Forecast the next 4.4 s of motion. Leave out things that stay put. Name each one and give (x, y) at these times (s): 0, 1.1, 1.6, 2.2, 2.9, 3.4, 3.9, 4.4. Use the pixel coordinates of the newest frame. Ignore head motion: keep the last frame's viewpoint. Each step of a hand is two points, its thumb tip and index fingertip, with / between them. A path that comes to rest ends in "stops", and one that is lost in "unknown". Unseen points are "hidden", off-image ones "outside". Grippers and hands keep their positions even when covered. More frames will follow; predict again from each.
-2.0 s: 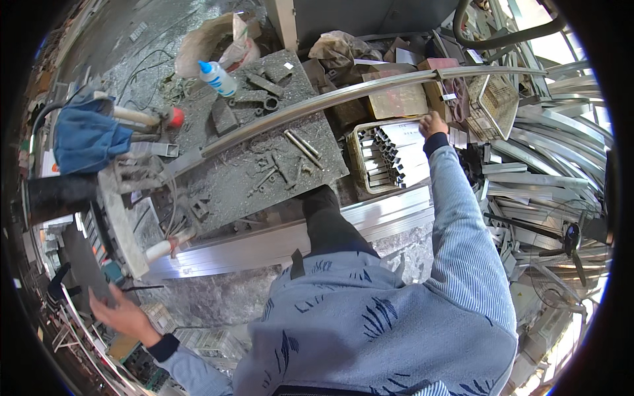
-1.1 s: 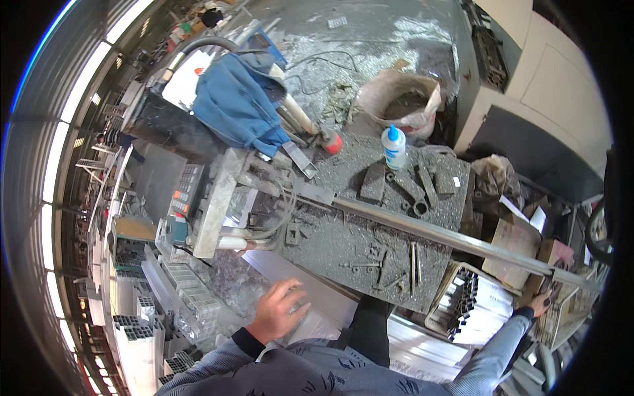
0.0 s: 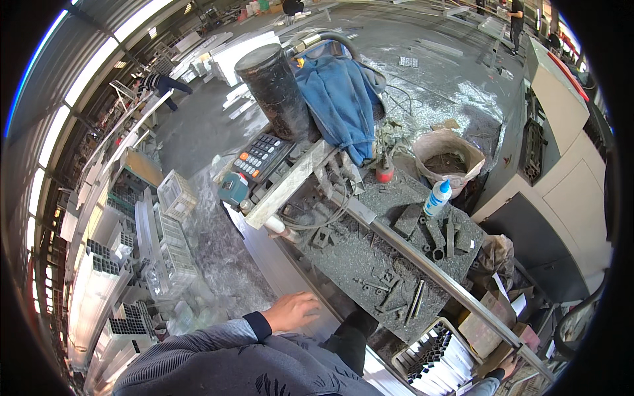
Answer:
metal sliding stop bracket: (515, 351) (515, 350) (509, 341) (487, 321) (441, 281) (397, 246) (372, 226) (367, 230)
left hand: (317, 318)/(316, 308) (315, 322)/(315, 312) (314, 320)/(313, 311) (316, 320)/(316, 312) (326, 300)/(329, 291) (371, 208)/(376, 207) (361, 216)/(373, 212) (375, 222)/(371, 215)
right hand: (511, 356)/(514, 354) (511, 351)/(512, 349) (508, 347)/(511, 344) (481, 329)/(484, 326) (433, 287)/(438, 286) (388, 256)/(395, 253) (362, 239)/(369, 234) (359, 237)/(366, 233)

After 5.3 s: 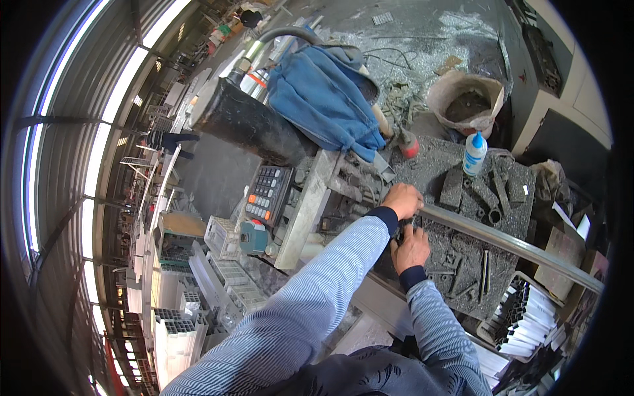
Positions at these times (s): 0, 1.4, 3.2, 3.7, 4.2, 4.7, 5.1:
right hand: (395, 242)/(406, 233) (399, 243)/(413, 243) (415, 236)/(410, 237) stops

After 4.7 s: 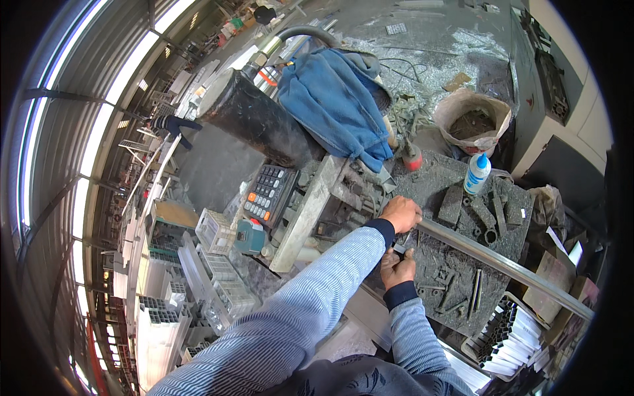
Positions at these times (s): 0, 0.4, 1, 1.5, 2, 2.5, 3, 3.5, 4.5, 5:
right hand: (411, 249)/(396, 248) (412, 249)/(395, 245) (411, 247)/(395, 240) (388, 252)/(409, 247) (390, 243)/(410, 237) (383, 239)/(406, 236) (383, 242)/(399, 235) (384, 238)/(397, 232) (386, 243)/(395, 232) (385, 245)/(394, 233)

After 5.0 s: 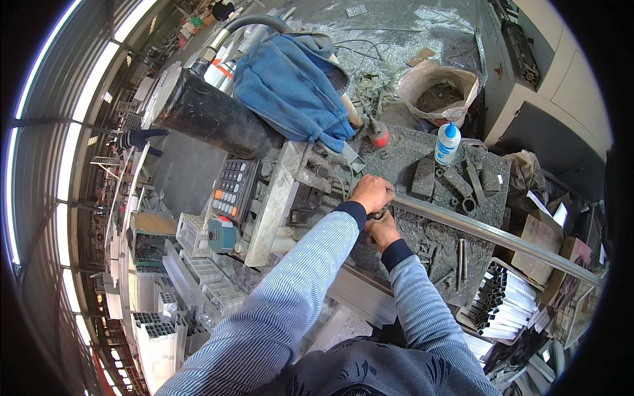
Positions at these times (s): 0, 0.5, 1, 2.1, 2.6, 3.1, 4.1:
left hand: (392, 194)/(390, 190) (392, 194)/(390, 190) (392, 194)/(390, 190) (392, 195)/(390, 191) (393, 195)/(391, 190) (412, 232)/(411, 216) (365, 370)/(362, 368)
right hand: (362, 225)/(369, 212) (363, 226)/(369, 213) (363, 224)/(370, 214) (363, 219)/(372, 213) (361, 218)/(371, 211) (379, 216)/(397, 211) (410, 197)/(414, 185)

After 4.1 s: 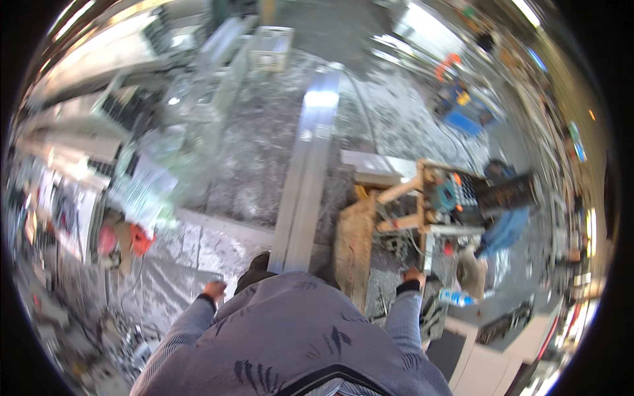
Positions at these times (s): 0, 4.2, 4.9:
left hand: (224, 293)/(223, 288) (199, 288)/(199, 287) (207, 262)/(210, 263)
right hand: (400, 274)/(408, 273) (540, 177)/(550, 179) (545, 195)/(551, 202)

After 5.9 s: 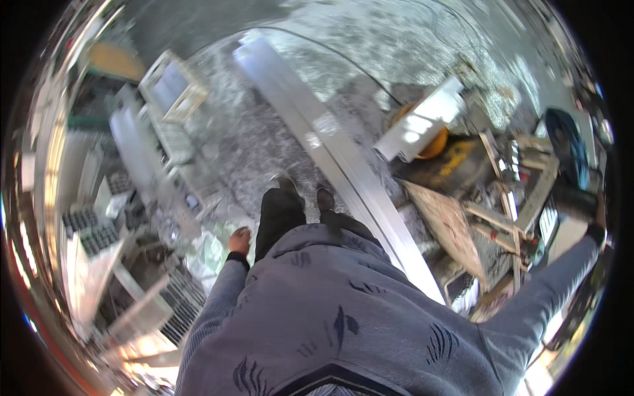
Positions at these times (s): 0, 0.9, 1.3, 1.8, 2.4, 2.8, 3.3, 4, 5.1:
left hand: (247, 230)/(246, 227) (236, 145)/(236, 145) (238, 144)/(235, 146) (321, 7)/(319, 10) (369, 5)/(366, 6) (428, 23)/(425, 25) (436, 42)/(434, 44) (431, 48)/(426, 43) (429, 50)/(430, 50)

